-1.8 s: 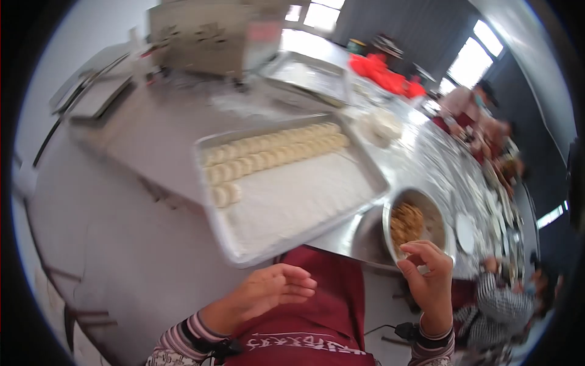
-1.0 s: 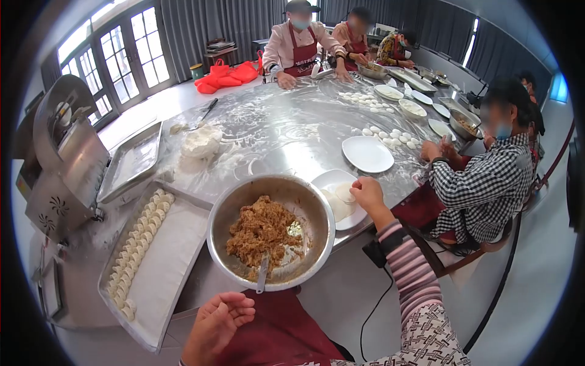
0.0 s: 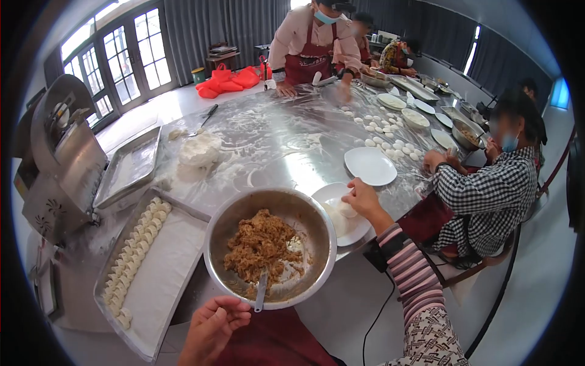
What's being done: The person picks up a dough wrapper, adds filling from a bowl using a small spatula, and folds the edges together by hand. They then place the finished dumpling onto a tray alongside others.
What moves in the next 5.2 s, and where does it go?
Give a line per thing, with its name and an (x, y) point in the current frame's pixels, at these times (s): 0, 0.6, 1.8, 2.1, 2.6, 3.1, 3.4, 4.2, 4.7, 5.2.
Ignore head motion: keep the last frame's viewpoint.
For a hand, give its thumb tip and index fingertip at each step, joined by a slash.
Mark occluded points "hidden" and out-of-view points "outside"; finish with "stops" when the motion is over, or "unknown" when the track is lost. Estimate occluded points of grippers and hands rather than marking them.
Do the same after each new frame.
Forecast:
round dough wrapper (dumpling): (347, 207) (260, 270) (195, 327) (203, 321) (204, 317) (213, 301) (204, 303) (205, 314) (204, 307) (202, 317)
small metal spatula: (261, 289) (261, 289) (269, 271) (268, 278) (271, 268) (233, 310) (245, 296) (265, 273) (237, 308) (223, 331)
left hand: (221, 311)/(234, 301) (253, 287)/(239, 260) (199, 319)/(203, 313) (209, 316)/(212, 309) (203, 310)/(217, 302) (197, 286)/(220, 280) (186, 288)/(209, 281) (186, 303)/(210, 297) (190, 292)/(213, 285) (185, 301)/(208, 292)
right hand: (347, 195)/(348, 191) (271, 259)/(268, 259) (259, 276)/(259, 271) (250, 283)/(250, 278) (273, 256)/(271, 262) (252, 336)/(247, 332) (269, 324)/(265, 320) (272, 263)/(270, 266) (256, 316)/(251, 309) (248, 360)/(242, 355)

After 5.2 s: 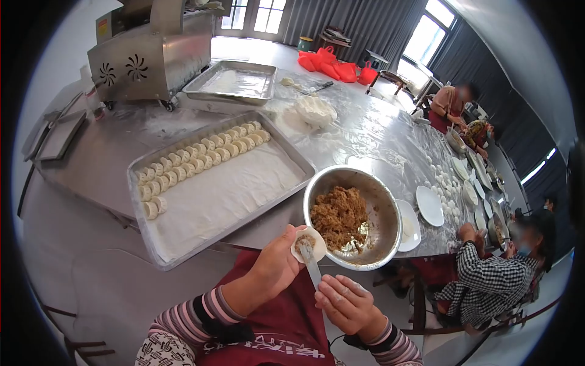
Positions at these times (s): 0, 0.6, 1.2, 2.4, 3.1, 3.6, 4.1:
round dough wrapper (dumpling): (308, 245) (307, 258) (299, 251) (279, 284) stops
small metal spatula: (312, 266) (330, 269) (360, 239) (340, 254) stops
left hand: (288, 224)/(311, 227) (284, 229)/(314, 238) (278, 221)/(309, 237) (283, 295)/(288, 272) (286, 291)/(287, 273) (286, 294)/(294, 278) (285, 291)/(285, 270)
right hand: (321, 300)/(322, 293) (371, 281)/(366, 277) (369, 246)/(368, 244) (286, 293)/(292, 281) (295, 286)/(299, 280) stops

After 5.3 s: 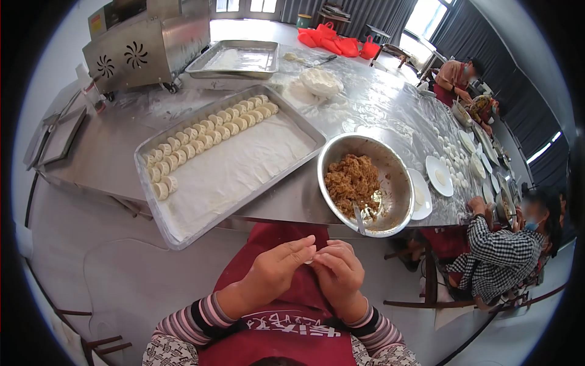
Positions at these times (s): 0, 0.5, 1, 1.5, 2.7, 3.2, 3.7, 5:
left hand: (300, 260)/(314, 247) (297, 262)/(305, 237) (300, 263)/(310, 238) (302, 264)/(310, 235) (305, 262)/(306, 243) (290, 251)/(297, 233) (296, 251)/(299, 231) (286, 244)/(311, 233)
right hand: (311, 258)/(320, 254) (307, 259)/(315, 252) (310, 262)/(315, 259) (309, 262)/(312, 257) (295, 264)/(293, 260) (283, 254)/(279, 248) (295, 254)/(292, 243) (309, 250)/(310, 236)

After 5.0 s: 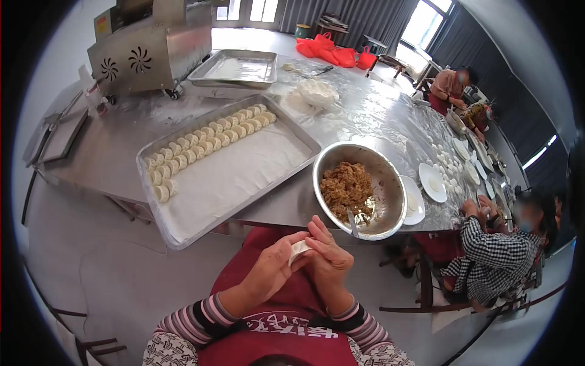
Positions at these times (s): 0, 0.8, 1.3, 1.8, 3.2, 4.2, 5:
round dough wrapper (dumpling): (299, 251) (299, 258) (296, 263) hidden (282, 255) (279, 251) (187, 220)
left hand: (284, 242)/(307, 233) (283, 231)/(314, 244) (285, 229)/(316, 250) (286, 227)/(316, 243) (261, 229)/(299, 242) (253, 226)/(289, 230) (167, 206)/(195, 198)
right hand: (305, 250)/(306, 236) (300, 262)/(302, 249) (298, 269)/(294, 257) (294, 276)/(290, 264) (279, 269)/(275, 252) (280, 255)/(284, 239) (199, 224)/(182, 211)

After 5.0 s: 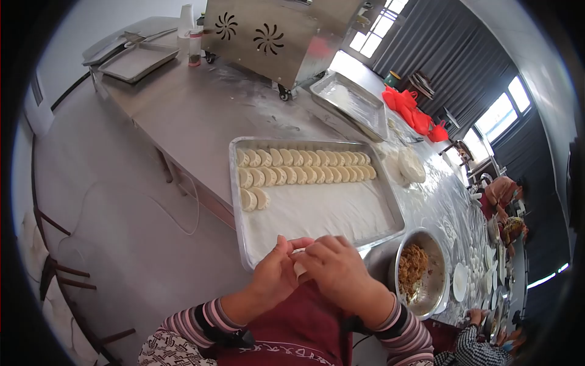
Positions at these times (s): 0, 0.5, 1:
round dough wrapper (dumpling): (299, 263) (279, 198) (274, 198)
left hand: (278, 236)/(312, 243) (279, 250)/(292, 244) (282, 253)/(292, 244)
right hand: (311, 273)/(301, 254) (280, 195)/(286, 196) (280, 195)/(286, 192)

